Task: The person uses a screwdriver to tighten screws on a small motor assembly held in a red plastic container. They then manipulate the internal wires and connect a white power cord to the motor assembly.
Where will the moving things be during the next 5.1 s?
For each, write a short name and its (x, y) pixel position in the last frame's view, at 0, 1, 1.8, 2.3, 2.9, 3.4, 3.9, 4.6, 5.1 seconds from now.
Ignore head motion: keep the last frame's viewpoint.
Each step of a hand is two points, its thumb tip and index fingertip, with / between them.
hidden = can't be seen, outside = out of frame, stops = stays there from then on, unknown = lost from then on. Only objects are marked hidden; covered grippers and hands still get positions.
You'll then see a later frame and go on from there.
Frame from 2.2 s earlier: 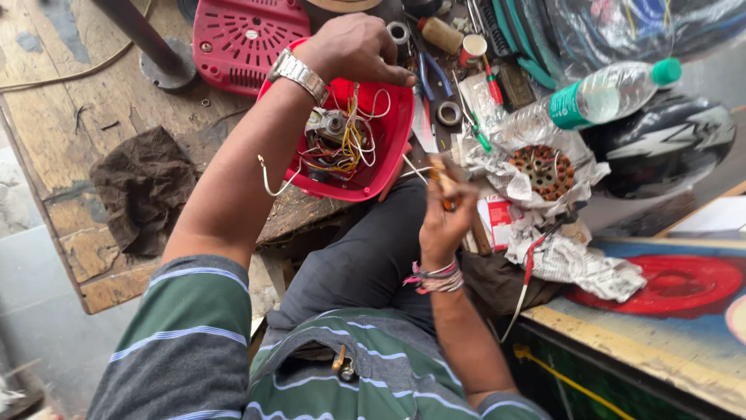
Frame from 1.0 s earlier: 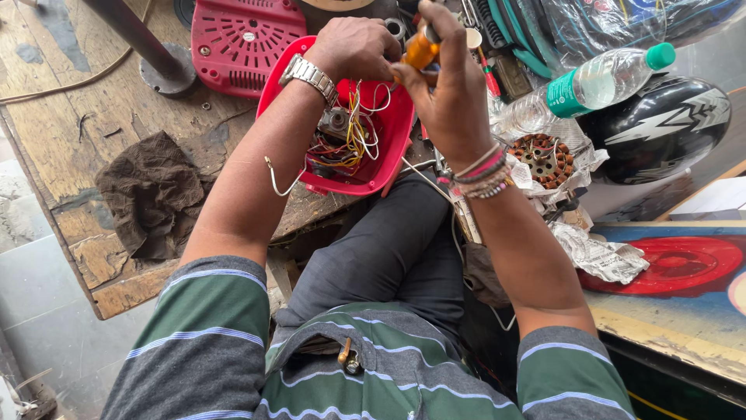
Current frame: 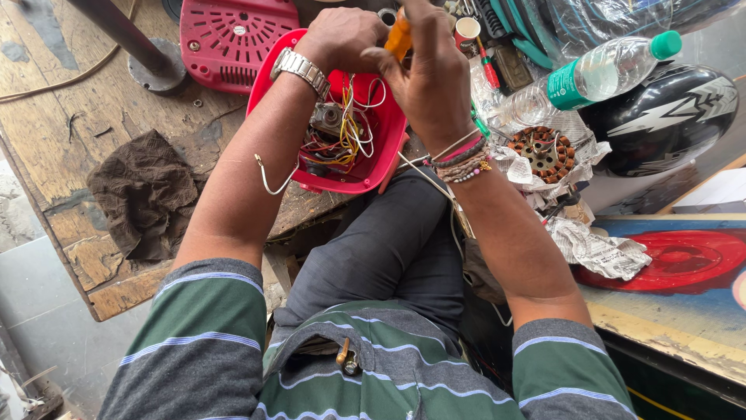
left hand: (389, 64)/(380, 48) (386, 64)/(375, 45) (388, 62)/(377, 45) (389, 63)/(382, 31) (388, 61)/(376, 44) (387, 63)/(378, 43) (394, 64)/(383, 38) (385, 64)/(374, 47) (389, 68)/(381, 45)
right hand: (368, 58)/outside (362, 58)/outside (372, 49)/outside (376, 56)/outside (374, 47)/outside (370, 57)/outside (380, 50)/outside (371, 61)/(365, 10) (382, 55)/outside

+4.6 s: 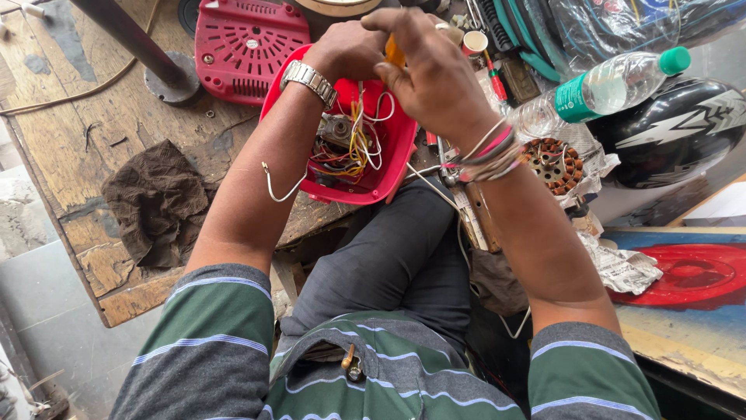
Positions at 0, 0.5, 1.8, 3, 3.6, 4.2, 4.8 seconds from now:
right hand: (381, 71)/(377, 22) (392, 65)/(382, 9) (382, 60)/(373, 10) (400, 50)/(389, 6) (411, 56)/(391, 14) (401, 54)/outside outside/(377, 23)

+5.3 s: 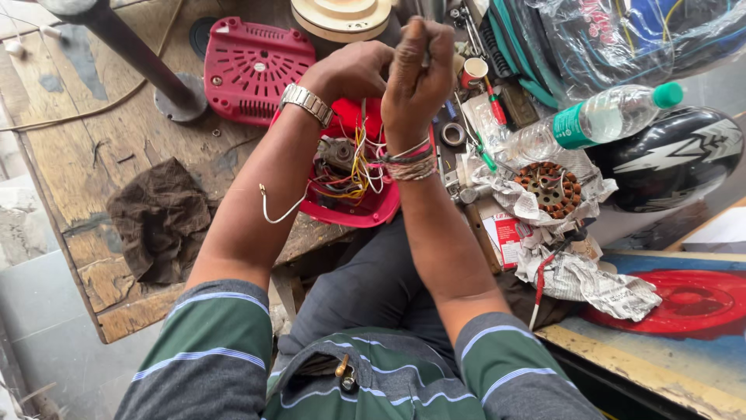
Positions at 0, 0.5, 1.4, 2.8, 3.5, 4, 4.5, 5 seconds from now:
left hand: (395, 89)/(391, 72) (399, 78)/(394, 44) (398, 90)/(391, 78) (400, 93)/(397, 82) (395, 96)/(390, 82) (398, 95)/(387, 85) (396, 91)/(389, 75) (391, 92)/(385, 78)
right hand: (417, 24)/(408, 35) (372, 39)/(368, 58) (378, 30)/(373, 59) (433, 19)/(417, 37) (400, 20)/(388, 45) (439, 34)/(428, 52) (382, 31)/(378, 53) (378, 23)/(375, 52)

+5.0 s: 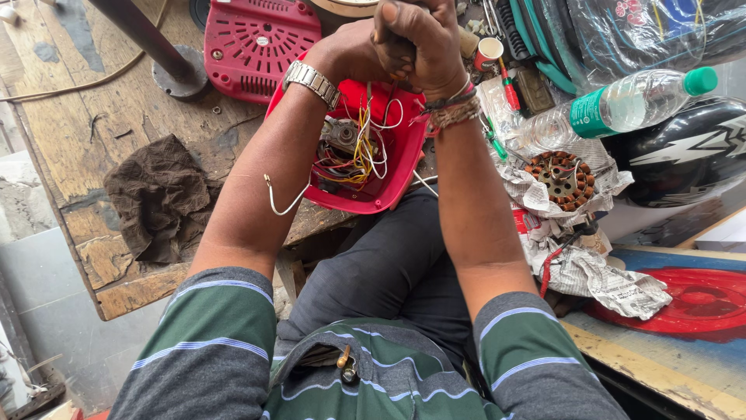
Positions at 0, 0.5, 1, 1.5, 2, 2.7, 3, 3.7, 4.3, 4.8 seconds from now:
orange-handled screwdriver: hidden hidden (424, 52) (496, 227) (440, 242) (413, 241) (407, 241) (408, 246) (390, 210) (381, 213)
red plastic housing with motor and wires: (350, 138) (346, 134) (349, 134) (351, 145) (368, 156) (371, 156) (370, 157) (370, 160) (358, 150) (361, 138)
left hand: (400, 78)/(395, 62) (403, 81)/(396, 64) (405, 78)/(393, 65) (419, 99)/(394, 82) (440, 119)/(422, 90) (446, 122)/(428, 93) (446, 124)/(428, 95) (445, 126)/(429, 97) (426, 111)/(408, 92) (429, 97)/(405, 80)
right hand: (391, 3)/(386, 35) outside/(430, 11) (400, 56)/(429, 13) (481, 228)/(568, 210) (432, 253)/(473, 228) (407, 249)/(432, 234) (404, 254)/(423, 250) (405, 260)/(416, 254) (361, 227)/(354, 196) (379, 219)/(361, 196)

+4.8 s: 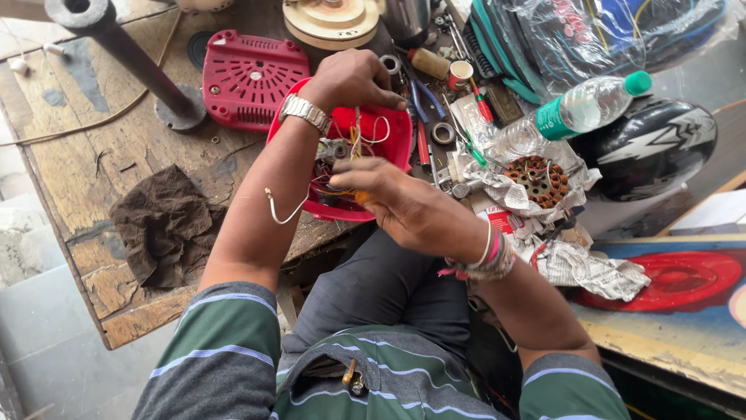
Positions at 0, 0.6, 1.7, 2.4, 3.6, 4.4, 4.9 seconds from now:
right hand: (363, 206)/(342, 177) (345, 211)/(329, 171) (357, 205)/(329, 181) (359, 203)/(332, 178) (353, 210)/(331, 164) (361, 220)/(329, 204) (344, 220)/(334, 226)

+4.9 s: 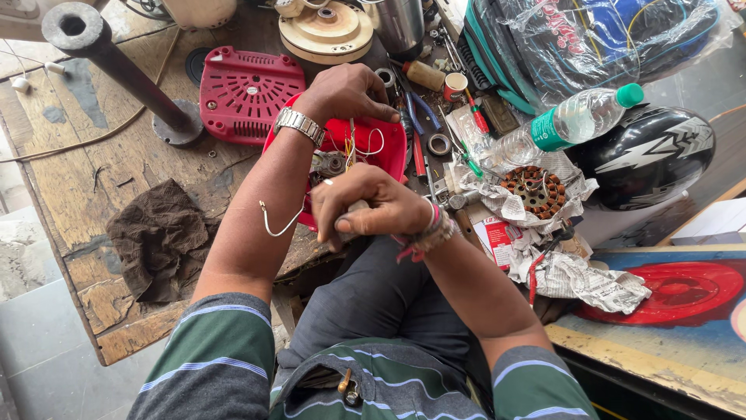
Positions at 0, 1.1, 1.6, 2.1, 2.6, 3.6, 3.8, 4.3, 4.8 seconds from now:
orange-handled screwdriver: (354, 210) (383, 217) (378, 213) (379, 210) (391, 217) (350, 206) (349, 211) (347, 203) (344, 195)
red plastic housing with motor and wires: (338, 161) (351, 177) (350, 177) (350, 177) (348, 178) (340, 162) stops
left hand: (396, 123)/(379, 108) (415, 130)/(397, 117) unknown
right hand: (340, 232)/(330, 238) (422, 200)/(407, 212) (415, 199)/(399, 206) (413, 204)/(397, 205) (412, 213)/(383, 213) (325, 224)/(313, 230) (319, 200)/(316, 195) (343, 190)/(323, 197) (331, 216)/(326, 234)

